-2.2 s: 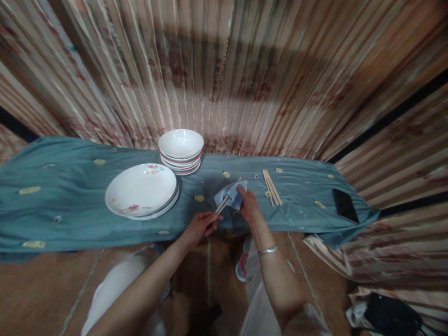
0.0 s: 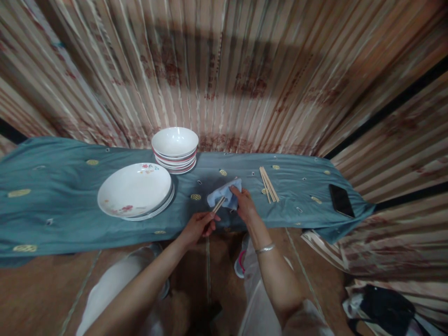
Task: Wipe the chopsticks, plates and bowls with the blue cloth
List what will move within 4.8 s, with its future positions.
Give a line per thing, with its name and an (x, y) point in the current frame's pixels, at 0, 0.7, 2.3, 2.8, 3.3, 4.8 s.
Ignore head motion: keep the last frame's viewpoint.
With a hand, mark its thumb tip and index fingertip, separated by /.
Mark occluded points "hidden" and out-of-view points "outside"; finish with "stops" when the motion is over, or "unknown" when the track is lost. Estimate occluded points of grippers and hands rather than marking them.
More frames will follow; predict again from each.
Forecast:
blue cloth: hidden (220, 198) (228, 193) (238, 190) hidden hidden
left hand: (217, 212)/(220, 220) (217, 213)/(218, 219) (218, 215)/(217, 221) (219, 215)/(219, 224) (218, 212)/(219, 223) (215, 216)/(211, 227)

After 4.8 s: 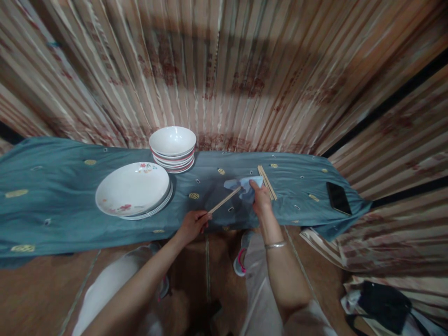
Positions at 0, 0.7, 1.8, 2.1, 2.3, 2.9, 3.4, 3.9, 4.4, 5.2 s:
blue cloth: hidden (245, 203) (264, 214) (278, 209) (281, 208) (277, 207) stops
pair of wooden chopsticks: (223, 202) (223, 198) (246, 183) (272, 180) (274, 180) (270, 179) stops
left hand: (213, 215)/(209, 225) (206, 210)/(205, 216) (227, 198)/(225, 181) (259, 204)/(261, 188) (266, 204)/(268, 190) (269, 202)/(271, 191) stops

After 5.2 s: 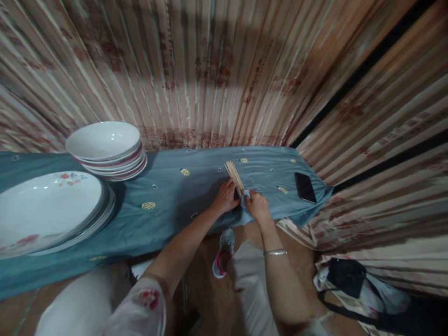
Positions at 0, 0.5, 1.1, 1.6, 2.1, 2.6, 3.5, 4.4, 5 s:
blue cloth: (245, 207) (234, 212) (183, 200) (166, 197) (154, 201) (151, 221) (110, 246) (109, 259) (169, 242)
white floral plate: (43, 212) (43, 212) (43, 212) (43, 212) (43, 212) (43, 212) (60, 212) (61, 212) (125, 205)
left hand: (239, 200)/(240, 188) (227, 206)/(229, 188) (179, 208)/(184, 189) (163, 208)/(167, 188) (149, 214)/(152, 190) (138, 226)/(141, 194) outside (2, 247)/outside (90, 233)/(51, 215)
right hand: (248, 197)/(244, 193) (237, 197)/(236, 198) (180, 195)/(178, 200) (163, 196)/(160, 200) (149, 199)/(147, 205) (147, 205)/(147, 212) (85, 231)/(106, 198) (87, 238)/(107, 199) (157, 218)/(162, 199)

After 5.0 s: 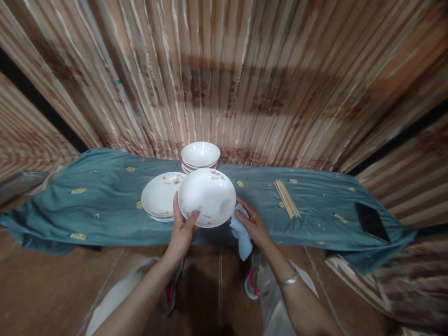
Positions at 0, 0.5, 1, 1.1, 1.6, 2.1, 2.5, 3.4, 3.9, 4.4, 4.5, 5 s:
blue cloth: (242, 232) (255, 214) (240, 212) (239, 212) (239, 207) (233, 201) (227, 200) (215, 202) (215, 211) (222, 226) (224, 227) (234, 230)
white floral plate: (207, 198) (230, 210) (231, 213) stops
left hand: (200, 209)/(175, 194) (223, 216)/(208, 199) (224, 217)/(211, 201) (224, 216)/(211, 201) (218, 209)/(212, 202) stops
right hand: (236, 210)/(234, 198) (255, 198)/(256, 191) (245, 207)/(246, 195) (243, 210)/(239, 200) (242, 210)/(236, 206) (236, 206)/(231, 199) (230, 205)/(225, 198) (218, 209)/(211, 201) (217, 216)/(209, 213) (222, 225)/(217, 226) (224, 227)/(220, 228) (237, 232)/(232, 233)

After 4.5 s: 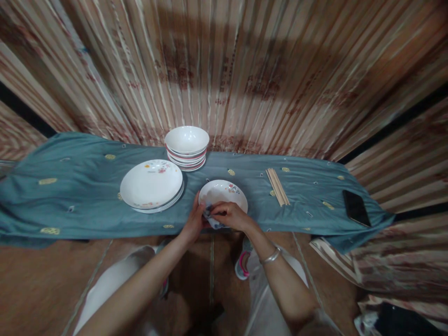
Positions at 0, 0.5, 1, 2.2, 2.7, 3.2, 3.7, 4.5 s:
blue cloth: (212, 217) (222, 220) (231, 216) (228, 196) (219, 194) (212, 198) (210, 207) (225, 214)
right hand: (212, 218)/(208, 218) (225, 221)/(220, 223) (233, 218)/(229, 218) (230, 200)/(226, 198) (223, 199)/(217, 195) (216, 202)/(207, 199) (218, 211)/(207, 212) (230, 215)/(224, 221)

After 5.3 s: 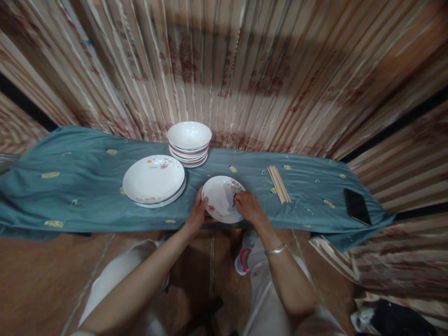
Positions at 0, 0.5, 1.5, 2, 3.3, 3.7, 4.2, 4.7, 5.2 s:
blue cloth: (233, 199) (231, 192) (212, 188) (208, 200) (227, 216) (234, 212) (235, 196) (232, 193) (230, 191)
right hand: (237, 199)/(234, 205) (235, 194)/(229, 193) (215, 187)/(210, 181) (208, 196)/(202, 195) (233, 218)/(227, 221) (239, 213)/(234, 218) (242, 201)/(236, 205) (240, 196)/(232, 195) (234, 195)/(226, 188)

